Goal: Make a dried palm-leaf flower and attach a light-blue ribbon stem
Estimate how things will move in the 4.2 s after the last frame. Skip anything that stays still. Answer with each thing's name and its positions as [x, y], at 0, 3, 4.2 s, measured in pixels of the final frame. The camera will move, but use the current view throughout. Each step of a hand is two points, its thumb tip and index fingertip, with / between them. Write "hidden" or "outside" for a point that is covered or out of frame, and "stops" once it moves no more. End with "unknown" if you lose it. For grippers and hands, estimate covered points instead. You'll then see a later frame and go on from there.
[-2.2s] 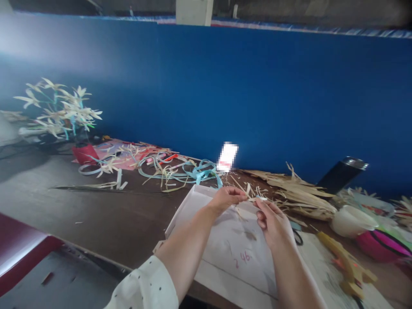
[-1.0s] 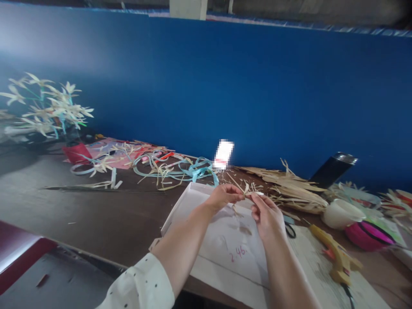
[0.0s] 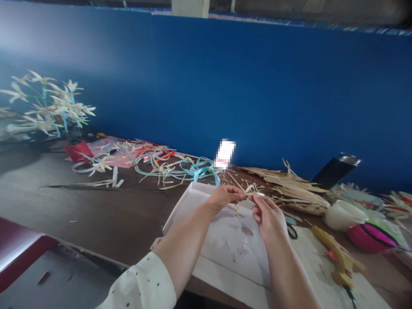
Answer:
small dried palm-leaf flower on a thin stem: [249, 191] [232, 177] [230, 175]
yellow hot glue gun: [337, 255] hidden [253, 196]
left hand: [247, 197]/[244, 195] [232, 179]/[231, 180] [231, 178]/[230, 179]

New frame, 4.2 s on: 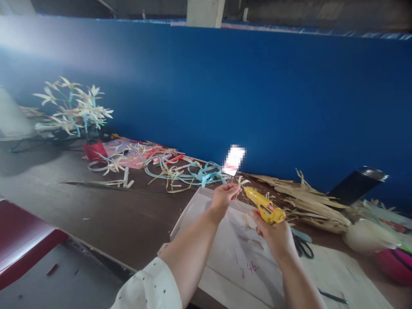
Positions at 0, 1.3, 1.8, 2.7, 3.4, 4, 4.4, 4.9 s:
right hand: [253, 211]/[254, 214] [253, 212]/[255, 216] [253, 211]/[256, 218] [253, 210]/[258, 224] [253, 211]/[258, 223] [254, 210]/[258, 222] [254, 210]/[259, 223] [254, 211]/[262, 227]

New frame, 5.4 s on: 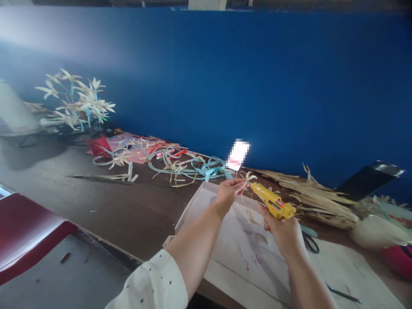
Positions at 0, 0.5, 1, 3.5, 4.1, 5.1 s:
small dried palm-leaf flower on a thin stem: [248, 179] [249, 179] [249, 179] [250, 183] [249, 181] [255, 186]
yellow hot glue gun: [274, 203] [274, 202] [275, 203] [365, 271] stops
left hand: [248, 181]/[247, 182] [247, 182]/[247, 182] [249, 182]/[248, 183] [249, 185]/[248, 184] [247, 184]/[247, 184] [253, 190]/[252, 189]
right hand: [259, 205]/[264, 218] [260, 204]/[264, 216] [260, 205]/[266, 219] [359, 239]/[362, 234] [259, 187]/[260, 188] [255, 188]/[256, 188]

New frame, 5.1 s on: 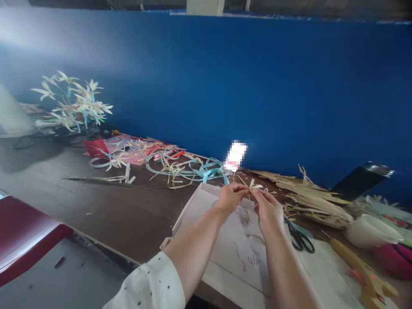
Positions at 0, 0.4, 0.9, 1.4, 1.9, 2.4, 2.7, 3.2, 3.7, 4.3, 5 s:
left hand: [250, 191]/[249, 190] [250, 191]/[249, 190] [251, 191]/[250, 190] [251, 191]/[250, 190] [247, 191]/[248, 190] [246, 191]/[248, 190] [246, 191]/[249, 191] [245, 193]/[250, 193] [245, 193]/[249, 194] [241, 189]/[244, 187] [249, 190]/[246, 188]

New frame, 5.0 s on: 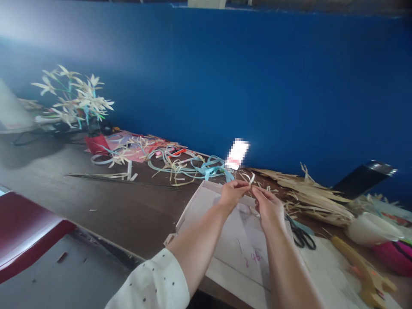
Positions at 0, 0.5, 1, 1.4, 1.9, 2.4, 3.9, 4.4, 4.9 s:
small dried palm-leaf flower on a thin stem: [249, 182] [246, 181] [248, 180] [248, 180] [248, 182] [244, 179] hidden [253, 187] [256, 189]
right hand: [252, 187]/[253, 186] [248, 189]/[248, 188] [245, 190]/[246, 190] [247, 190]/[247, 192] [247, 191]/[247, 193] [267, 184]/[268, 181] [268, 202]/[267, 201] [264, 197]/[265, 199] [261, 193]/[263, 195]

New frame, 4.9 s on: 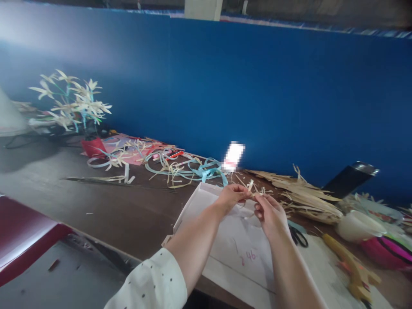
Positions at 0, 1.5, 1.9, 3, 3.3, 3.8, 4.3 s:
left hand: [253, 193]/[248, 193] [256, 197]/[252, 195] [256, 197]/[252, 195] stops

